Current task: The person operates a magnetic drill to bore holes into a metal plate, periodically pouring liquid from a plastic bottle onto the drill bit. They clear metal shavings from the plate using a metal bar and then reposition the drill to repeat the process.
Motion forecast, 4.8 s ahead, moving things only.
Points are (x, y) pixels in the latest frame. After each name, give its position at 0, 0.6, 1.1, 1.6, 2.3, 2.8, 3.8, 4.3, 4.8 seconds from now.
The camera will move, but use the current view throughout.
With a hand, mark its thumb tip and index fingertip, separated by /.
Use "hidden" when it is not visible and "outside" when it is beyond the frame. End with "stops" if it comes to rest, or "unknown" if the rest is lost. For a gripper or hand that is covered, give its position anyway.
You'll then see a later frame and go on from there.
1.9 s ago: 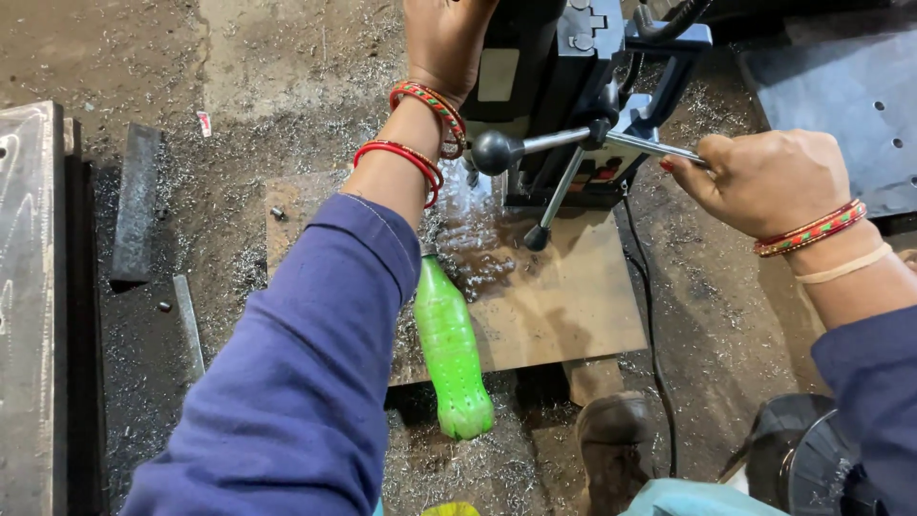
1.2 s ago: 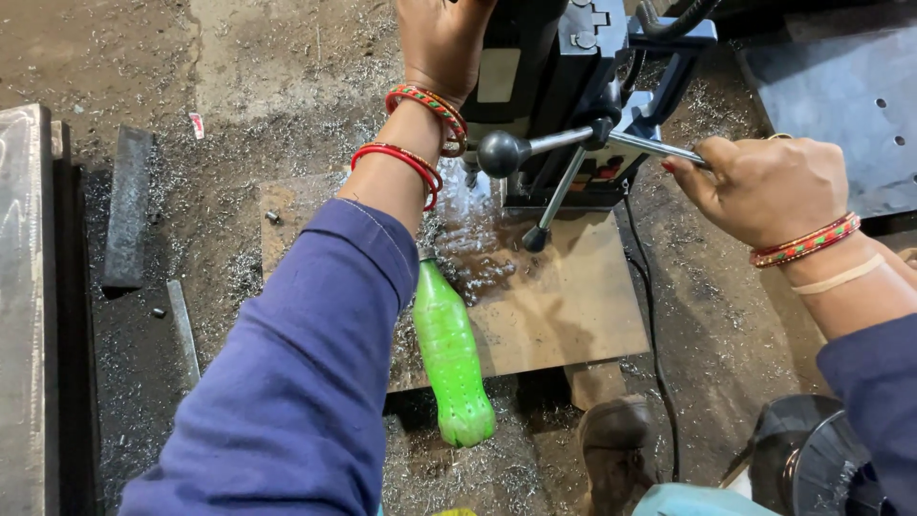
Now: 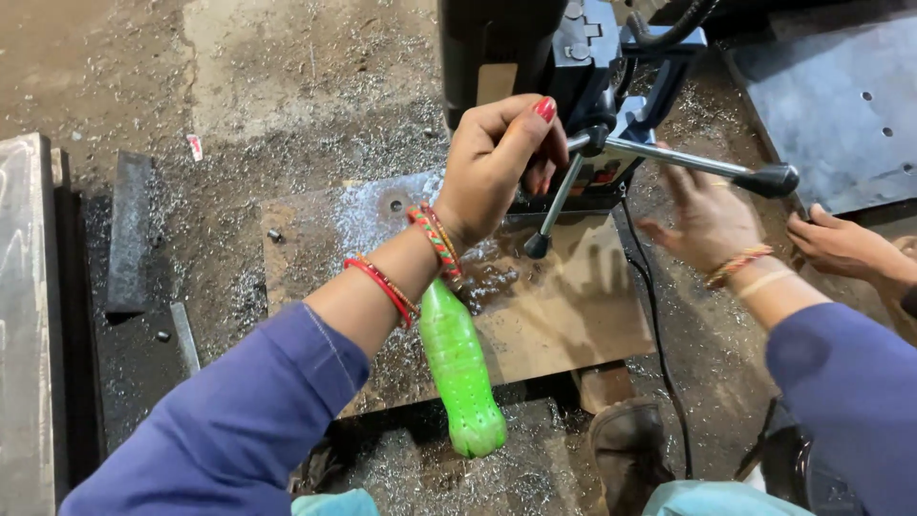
left hand: (548, 106)/(558, 159) (545, 107)/(552, 160) (551, 109)/(557, 165) (550, 101)/(556, 155) (547, 106)/(554, 158) (553, 107)/(556, 160) (534, 111)/(545, 160) (543, 123)/(552, 170) (545, 130)/(555, 170)
right hand: (641, 208)/(670, 147) (614, 181)/(616, 116) (587, 189)/(626, 118) (607, 215)/(634, 144) (580, 208)/(602, 146) (582, 181)/(600, 144) (590, 227)/(634, 154) (588, 205)/(627, 139) (582, 206)/(625, 137)

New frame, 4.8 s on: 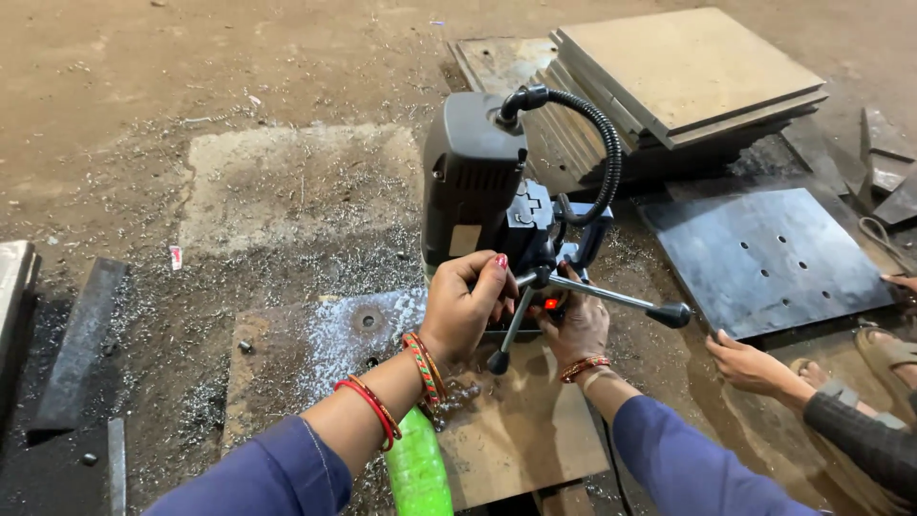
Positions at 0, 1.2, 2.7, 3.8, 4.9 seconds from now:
black magnetic drill: (513, 232) (514, 227) (523, 224) (522, 208) (514, 203)
left hand: (502, 260)/(511, 290) (501, 249)/(511, 281) (494, 296)/(466, 306) (571, 251)/(560, 242) (561, 251)/(553, 251)

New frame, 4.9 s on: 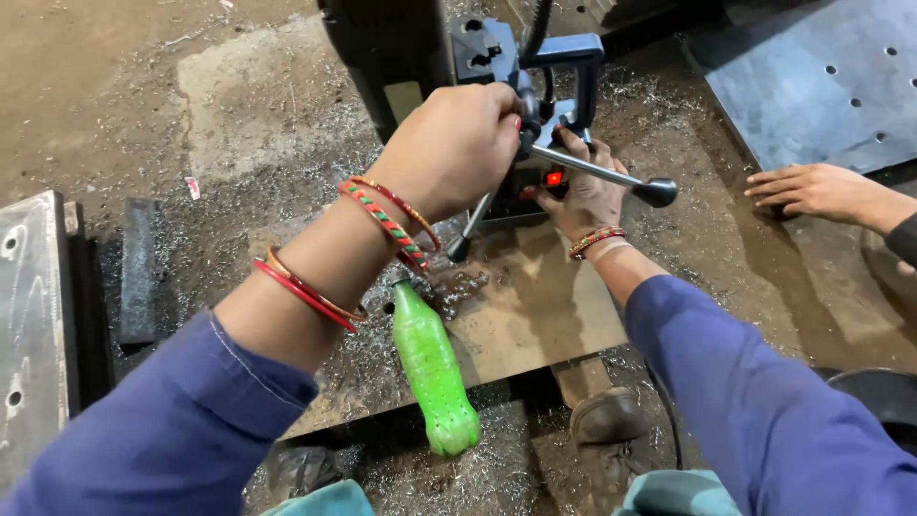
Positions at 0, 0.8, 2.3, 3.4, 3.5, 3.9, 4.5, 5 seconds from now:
black magnetic drill: (480, 75) (487, 108) (482, 113) (474, 113) stops
left hand: (519, 122)/(516, 124) (444, 188)/(431, 205) (457, 193)/(439, 208) (451, 199)/(434, 207) stops
right hand: (530, 197)/(566, 128) (697, 58)/(645, 99) (605, 160)/(623, 147) (587, 165)/(606, 146) (585, 158)/(604, 143) (599, 141)/(609, 153) (597, 156)/(604, 156) (596, 157)/(604, 158)

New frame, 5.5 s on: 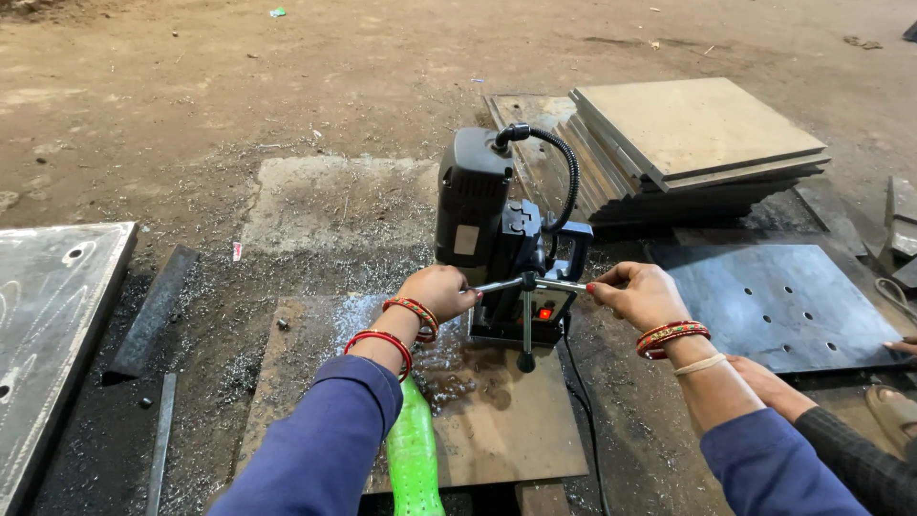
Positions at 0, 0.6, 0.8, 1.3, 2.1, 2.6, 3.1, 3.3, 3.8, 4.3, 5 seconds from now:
left hand: (478, 296)/(460, 299) (479, 296)/(461, 298) (479, 294)/(462, 296) (488, 286)/(470, 287) (562, 231)/(560, 235) (492, 282)/(454, 284) stops
right hand: (593, 288)/(598, 289) (589, 288)/(605, 287) (588, 287)/(605, 286) (610, 265)/(626, 285) (610, 286)/(609, 320) (651, 229)/(636, 247) (662, 225)/(654, 261) stops

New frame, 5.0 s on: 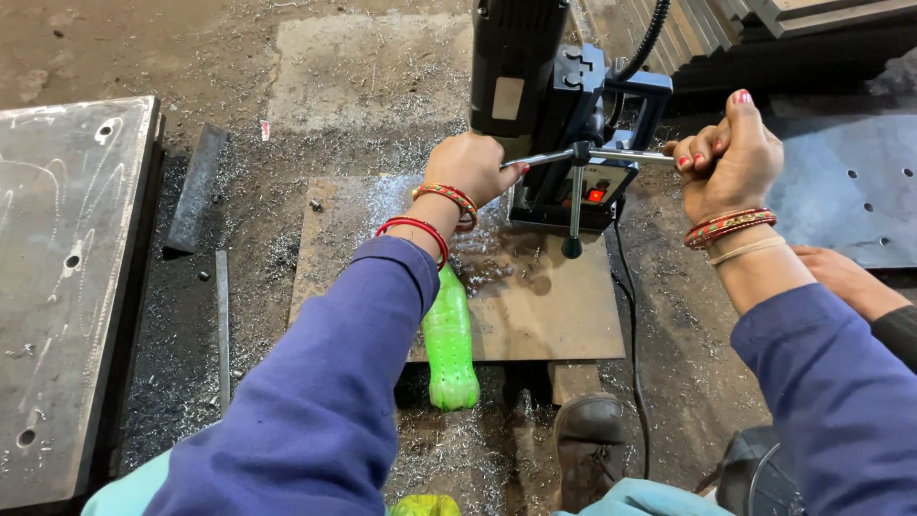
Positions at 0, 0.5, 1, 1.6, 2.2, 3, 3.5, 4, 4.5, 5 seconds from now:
right hand: (746, 93)/(734, 143) (745, 91)/(733, 137) (744, 91)/(733, 136) (745, 93)/(733, 139) (742, 91)/(731, 139) (739, 90)/(728, 138) (741, 89)/(731, 139) (753, 91)/(729, 138) (582, 270)/(566, 288) (430, 355)/(476, 328)

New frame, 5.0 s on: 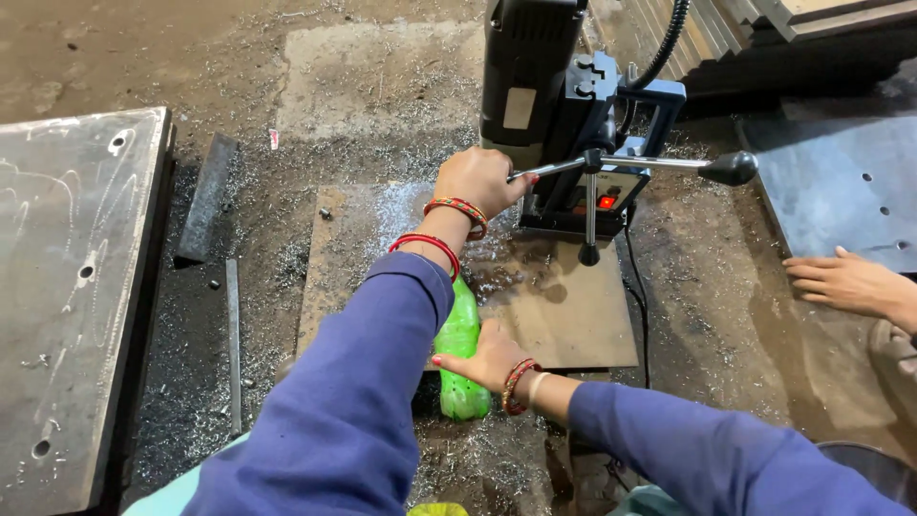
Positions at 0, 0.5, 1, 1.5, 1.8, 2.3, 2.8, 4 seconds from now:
black magnetic drill: (570, 118) (571, 119) (570, 119) (569, 118) (570, 119) (570, 119) (568, 120) (555, 102)
green plastic bottle: (460, 343) (468, 342) (498, 326) (498, 327) (497, 327) (494, 328) (493, 331) (494, 338)
right hand: (440, 361)/(485, 333) (454, 359)/(486, 345) (488, 341)/(518, 338) (488, 341)/(509, 335) (485, 342)/(511, 335) (479, 350)/(509, 347) (479, 349)/(504, 344) (489, 300)/(512, 214)

